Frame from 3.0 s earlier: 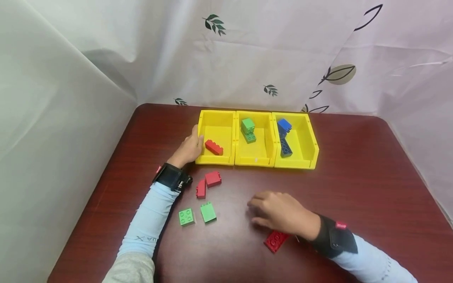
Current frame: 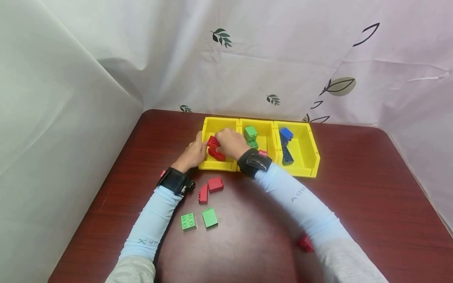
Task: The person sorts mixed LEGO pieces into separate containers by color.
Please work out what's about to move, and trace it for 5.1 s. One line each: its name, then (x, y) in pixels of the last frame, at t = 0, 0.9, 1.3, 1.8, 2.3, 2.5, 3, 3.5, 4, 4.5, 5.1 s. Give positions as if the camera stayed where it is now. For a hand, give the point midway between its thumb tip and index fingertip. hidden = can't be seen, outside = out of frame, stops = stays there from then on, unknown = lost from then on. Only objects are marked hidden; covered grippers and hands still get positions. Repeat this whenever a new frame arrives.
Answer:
small red square LEGO brick: (306, 244) (306, 244) (306, 244) (313, 249) (301, 221) (296, 194) (254, 152) (223, 139) (219, 143) (219, 143) (227, 136)
right hand: (217, 147) (224, 156) (277, 208) (307, 253) (297, 225) (292, 198) (249, 158) (219, 142) (214, 145) (213, 145) (268, 136)

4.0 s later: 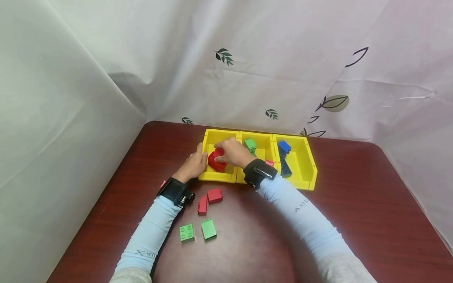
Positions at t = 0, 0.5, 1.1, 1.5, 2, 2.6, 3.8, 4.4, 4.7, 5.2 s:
small red square LEGO brick: (220, 153) (220, 152) (228, 146) stops
red LEGO brick: (215, 195) (215, 195) (215, 195) (215, 195) (215, 195) (215, 195) (212, 164) (218, 150) stops
left hand: (207, 149) (208, 149) (207, 149) (207, 148) (208, 148) (215, 176) (216, 168) (219, 151) stops
right hand: (215, 155) (215, 154) (266, 146) (312, 162) (313, 170) stops

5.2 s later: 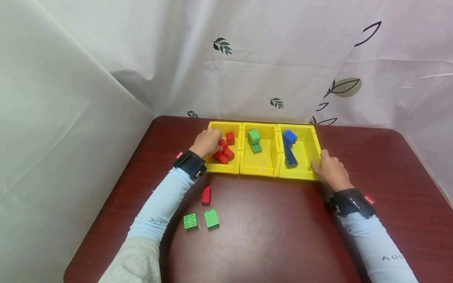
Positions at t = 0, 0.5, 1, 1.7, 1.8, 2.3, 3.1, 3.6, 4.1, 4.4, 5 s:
narrow red LEGO brick: (206, 196) (206, 196) (206, 196) (207, 194) (208, 195) (209, 193) (219, 158) (229, 148) stops
left hand: (224, 146) (224, 146) (222, 164) (213, 200) (212, 201) (210, 199) (224, 162) (234, 153) (231, 151) stops

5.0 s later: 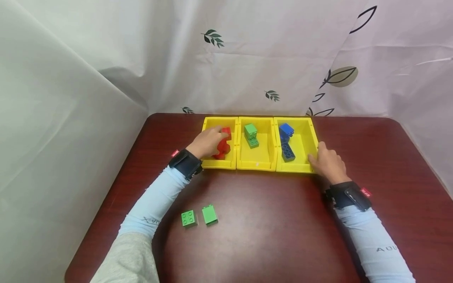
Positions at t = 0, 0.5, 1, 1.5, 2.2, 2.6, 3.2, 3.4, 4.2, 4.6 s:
green LEGO brick: (210, 215) (210, 215) (210, 215) (210, 212) (218, 202) (240, 163) (248, 151) (247, 155) hidden hidden
left hand: (225, 146) (230, 173) (219, 214) (216, 216) (223, 205) (247, 168) (251, 149) (250, 151) (253, 153) (254, 153)

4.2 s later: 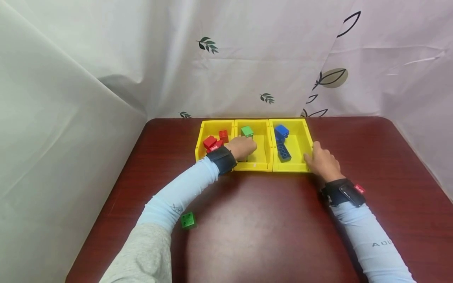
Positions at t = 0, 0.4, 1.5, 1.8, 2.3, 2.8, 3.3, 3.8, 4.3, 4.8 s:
green square LEGO brick: (188, 220) (188, 220) (191, 218) (191, 216) (191, 215) (199, 203) (237, 154) (255, 144) (259, 151) (259, 155)
left hand: (250, 154) (251, 154) (194, 218) (192, 222) (192, 222) (200, 207) (240, 160) (256, 149) (258, 148) (261, 152)

